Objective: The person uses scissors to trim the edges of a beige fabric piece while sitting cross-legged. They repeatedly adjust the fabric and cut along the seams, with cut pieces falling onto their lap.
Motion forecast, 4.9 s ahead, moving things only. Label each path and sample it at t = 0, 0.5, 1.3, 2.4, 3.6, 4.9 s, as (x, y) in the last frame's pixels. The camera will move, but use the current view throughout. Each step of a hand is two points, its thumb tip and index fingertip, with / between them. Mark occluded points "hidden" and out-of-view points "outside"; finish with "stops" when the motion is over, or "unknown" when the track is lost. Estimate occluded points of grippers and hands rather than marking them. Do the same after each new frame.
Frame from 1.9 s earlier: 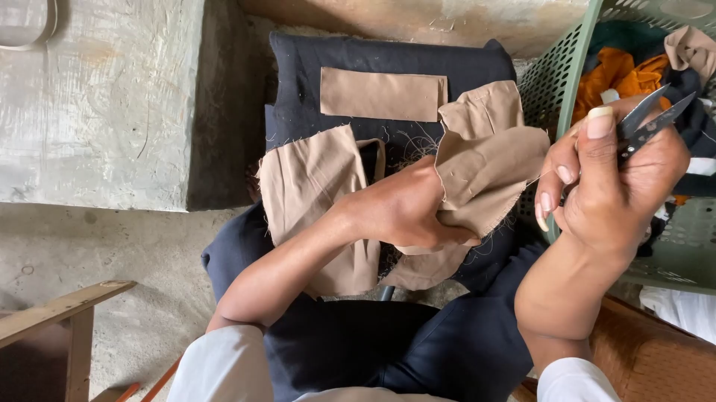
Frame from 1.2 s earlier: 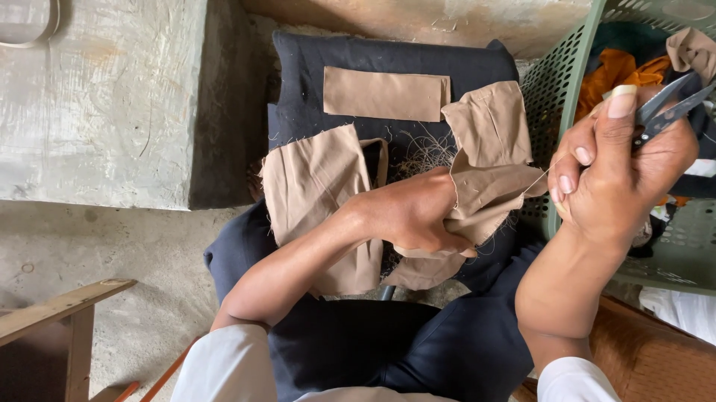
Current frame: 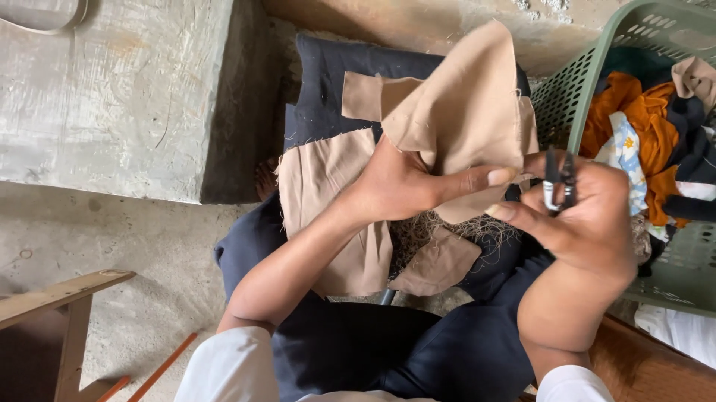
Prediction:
beige fabric piece with frayed edges: (464, 117) (468, 137) (449, 129) (439, 134) (436, 130) (504, 171)
metal thread snips: (559, 182) (574, 187) (589, 196) (571, 191) (588, 185) (656, 190)
left hand: (503, 172)/(491, 70) (465, 124)/(474, 112) (458, 134)/(463, 117) (422, 89)/(425, 122) (448, 114)/(451, 99) (517, 245)/(513, 125)
right hand: (498, 211)/(511, 178) (512, 189)/(558, 238) (521, 181)/(548, 243) (515, 181)/(514, 171) (546, 176)/(517, 143) (626, 164)/(605, 178)

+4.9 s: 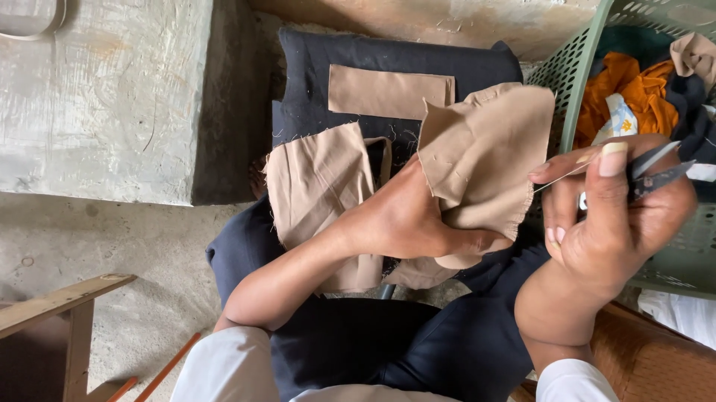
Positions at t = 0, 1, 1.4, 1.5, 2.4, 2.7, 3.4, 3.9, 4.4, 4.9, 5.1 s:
beige fabric piece with frayed edges: (487, 162) (490, 191) (470, 145) (474, 151) (486, 153) (482, 151) (467, 94) (408, 94) (389, 116) (410, 117) (434, 97)
metal thread snips: (643, 176) outside (634, 178) (632, 177) (606, 155) (632, 148) (602, 123) (496, 134) (468, 130) (468, 132) (525, 108)
left hand: (502, 238)/(495, 113) (479, 258)/(481, 234) (489, 198)/(491, 108) (489, 207)/(486, 101) (475, 169)/(491, 161) (473, 208)/(433, 153) (415, 104)/(427, 89) (394, 95)/(341, 112) (399, 127)/(369, 141) (395, 121)/(394, 132) (391, 89)/(357, 115)
right hand: (611, 150)/(591, 165) outside/(640, 178) (566, 151)/(580, 123) (582, 157)/(568, 130) (551, 129)/(552, 189) (580, 114)/(576, 162) (573, 95)/(543, 119) (513, 109)/(470, 113) (461, 118)/(444, 127) (453, 132)/(453, 138) (488, 101)/(513, 131)

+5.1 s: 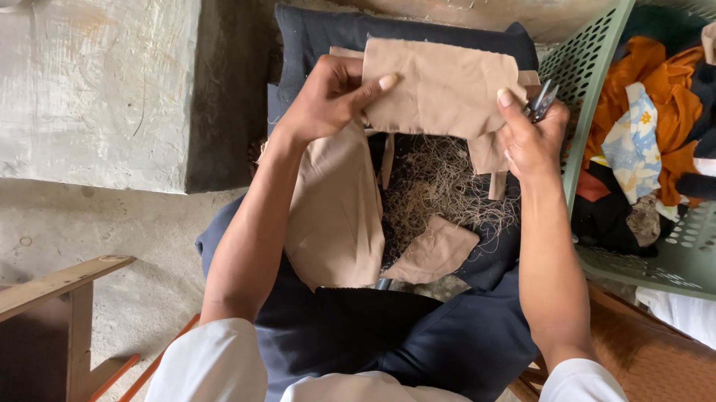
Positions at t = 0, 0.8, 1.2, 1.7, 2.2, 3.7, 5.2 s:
beige fabric piece with frayed edges: (442, 89) (455, 83) (463, 82) (463, 77) (449, 106) (464, 66) (417, 90)
metal thread snips: (540, 103) (562, 112) (564, 109) (559, 106) (546, 97) (560, 98) (502, 149)
left hand: (395, 81)/(358, 109) (392, 68)/(387, 76) (387, 67)/(375, 93) (386, 56)/(370, 90) (387, 71)/(374, 108) (391, 76)/(385, 35) (424, 106)/(428, 86)
right hand: (501, 93)/(526, 127) (532, 86)/(525, 99) (547, 91)/(534, 106) (542, 85)/(534, 124) (508, 95)/(507, 70) (531, 80)/(546, 107) (455, 147)/(459, 144)

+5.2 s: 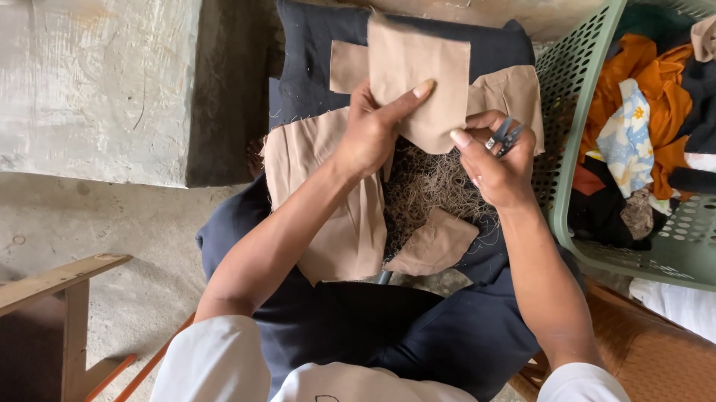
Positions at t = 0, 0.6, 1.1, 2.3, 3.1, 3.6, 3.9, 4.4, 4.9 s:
beige fabric piece with frayed edges: (420, 80) (424, 87) (432, 103) (402, 93) (416, 76) (432, 140) (427, 106) (410, 90) (354, 72)
metal thread snips: (502, 138) (526, 143) (515, 144) (507, 141) (537, 127) (542, 127) (543, 124) (548, 123) (581, 113)
left hand: (427, 95)/(431, 76) (433, 97)/(390, 129) (442, 116)/(426, 128) (391, 58)/(398, 41) (398, 70)/(403, 60) (426, 124)/(431, 127) (413, 73)/(413, 83) (391, 55)/(393, 68) (342, 28)/(353, 38)
right hand: (457, 137)/(460, 134) (483, 128)/(478, 144) (471, 132)/(472, 138) (468, 134)/(463, 145) (513, 122)/(504, 129) (530, 116)/(522, 121) (534, 113)/(529, 114) (536, 106)/(533, 111) (551, 104)/(555, 124)

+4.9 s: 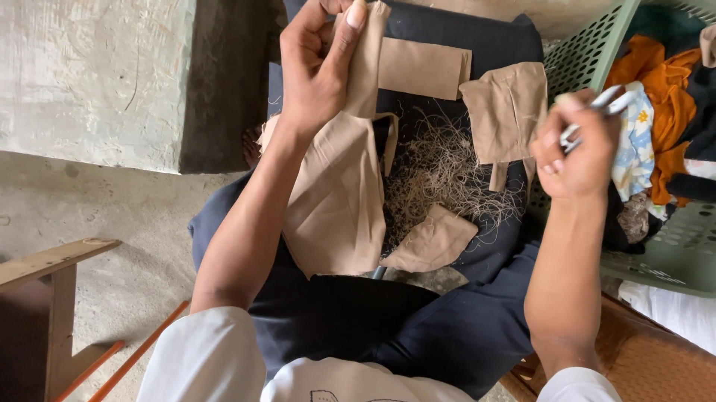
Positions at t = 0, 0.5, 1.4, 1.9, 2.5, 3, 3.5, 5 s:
beige fabric piece with frayed edges: (364, 61) (415, 109) (466, 106) (460, 134) (443, 102) stops
metal thread snips: (593, 115) (512, 130) (552, 130) (544, 138) (546, 134) (549, 129) (543, 134) (548, 126)
left hand: (355, 13)/(364, 25) (404, 62)/(410, 74) (363, 66)/(452, 72) (454, 132)/(461, 116) (461, 113)/(459, 52) (454, 104)/(459, 90) (454, 102)/(432, 124) (456, 109)/(428, 136)
right hand: (562, 105)/(566, 126) (463, 144)/(477, 85) (505, 116)/(513, 117) (495, 125)/(500, 117) (502, 116)/(499, 128) (511, 115)/(506, 125) (502, 120)/(500, 134) (524, 116)/(514, 100)

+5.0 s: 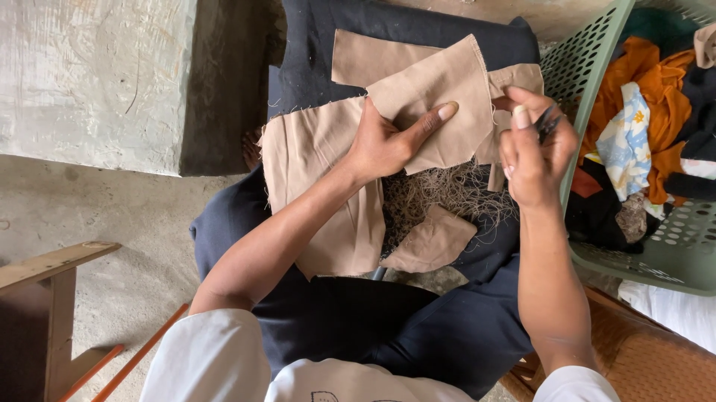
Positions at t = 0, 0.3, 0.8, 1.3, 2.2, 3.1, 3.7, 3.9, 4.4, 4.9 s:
beige fabric piece with frayed edges: (439, 98) (443, 106) (446, 108) (446, 97) (442, 100) (415, 77) (396, 111) (411, 151) (411, 110) (419, 111)
metal thread snips: (544, 125) (537, 132) (564, 130) (552, 129) (560, 123) (584, 116) (528, 131) (506, 134) (511, 149) (526, 147)
left hand: (453, 109)/(425, 136) (452, 115)/(438, 123) (459, 121)/(456, 118) (411, 112)/(435, 87) (424, 66)/(420, 74) (383, 30)/(388, 48) (407, 76)/(419, 82) (429, 95)/(433, 114) (372, 25)/(384, 42) (372, 21)/(389, 42)
right hand: (519, 115)/(510, 100) (499, 115)/(495, 121) (534, 105)/(526, 120) (528, 114)/(520, 123) (544, 116)/(541, 116) (574, 107)/(569, 98) (468, 144)/(477, 111) (456, 156)/(470, 94) (459, 156)/(513, 174) (475, 141)/(520, 174)

